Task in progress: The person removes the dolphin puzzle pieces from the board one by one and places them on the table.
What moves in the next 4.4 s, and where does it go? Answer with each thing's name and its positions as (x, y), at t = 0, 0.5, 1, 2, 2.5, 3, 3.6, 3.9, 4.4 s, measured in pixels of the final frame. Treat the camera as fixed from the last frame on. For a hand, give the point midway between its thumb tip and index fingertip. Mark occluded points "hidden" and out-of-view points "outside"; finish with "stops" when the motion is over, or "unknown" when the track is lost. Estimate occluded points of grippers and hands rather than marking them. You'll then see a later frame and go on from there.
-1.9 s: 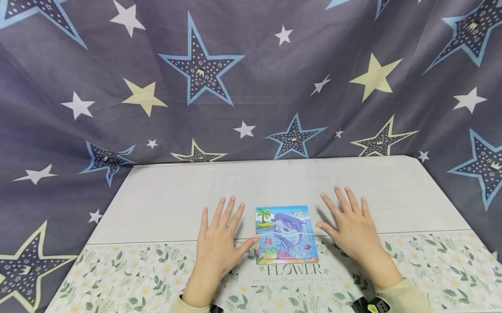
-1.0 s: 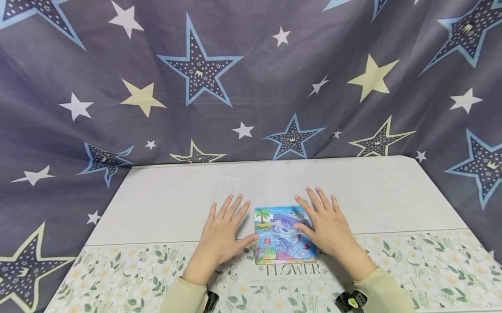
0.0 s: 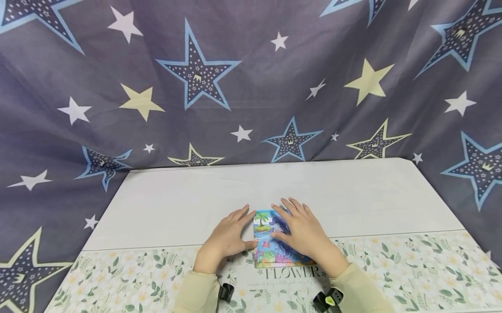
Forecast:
palm tree puzzle piece: (263, 221) (263, 221) (263, 221) (263, 221) (263, 221) (263, 220) (264, 218) (271, 212) (285, 201)
right hand: (267, 219) (260, 222) (259, 221) (259, 221) (258, 220) (259, 217) (262, 211) (268, 205) (282, 195)

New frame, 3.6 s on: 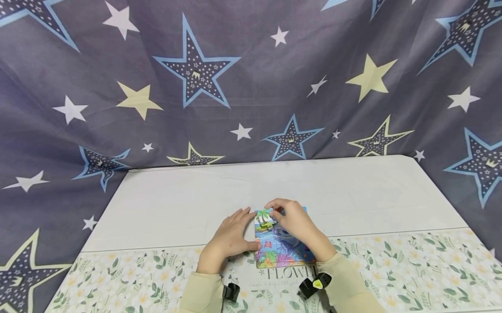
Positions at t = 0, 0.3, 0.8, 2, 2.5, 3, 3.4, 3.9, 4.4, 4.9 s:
palm tree puzzle piece: (265, 217) (272, 211) (286, 200) (310, 193) (313, 188) stops
right hand: (263, 210) (269, 204) (283, 194) (308, 186) (312, 181) (312, 182) (312, 183) (306, 188) (293, 196) (279, 209)

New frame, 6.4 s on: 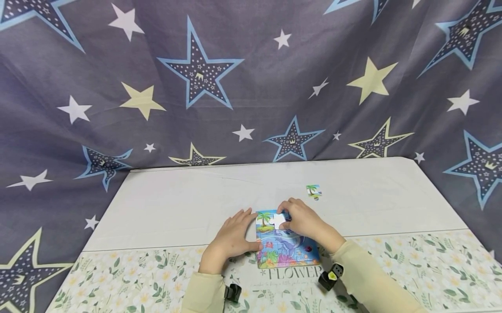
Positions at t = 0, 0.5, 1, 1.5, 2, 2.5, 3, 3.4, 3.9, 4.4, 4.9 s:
dolphin head puzzle piece: (280, 220) (280, 221) (282, 219) (289, 217) (304, 212) (316, 206) (326, 199) (331, 194) (333, 189) stops
right hand: (272, 220) (272, 221) (274, 216) (283, 212) (297, 208) (309, 202) (320, 195) (326, 189) (327, 185) stops

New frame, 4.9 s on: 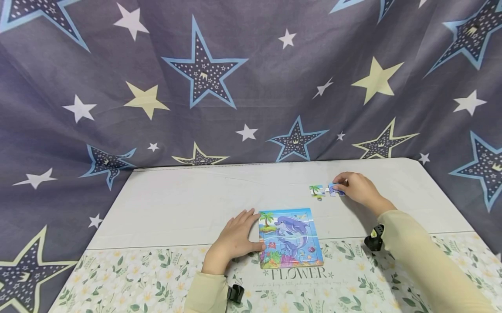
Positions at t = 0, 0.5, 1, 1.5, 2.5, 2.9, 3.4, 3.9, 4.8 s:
right hand: (329, 184) (329, 185) (323, 188) (311, 198) (295, 216) (292, 221) stops

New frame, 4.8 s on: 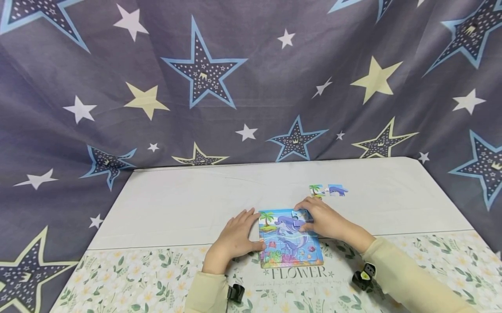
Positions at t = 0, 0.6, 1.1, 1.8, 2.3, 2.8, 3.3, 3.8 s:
dolphin back and sky puzzle piece: (300, 218) (301, 218) (308, 215) (326, 210) (343, 203) (353, 196) (354, 191) (354, 189)
right hand: (291, 219) (292, 213) (299, 209) (318, 205) (335, 196) (346, 190) (346, 185) (346, 183)

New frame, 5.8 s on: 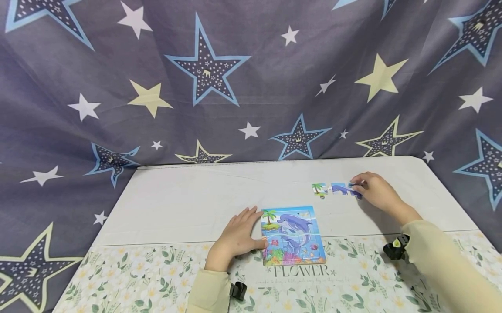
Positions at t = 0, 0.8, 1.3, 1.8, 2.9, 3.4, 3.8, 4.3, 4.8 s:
right hand: (346, 185) (323, 199) (309, 210) (295, 220) (273, 233) (268, 232) stops

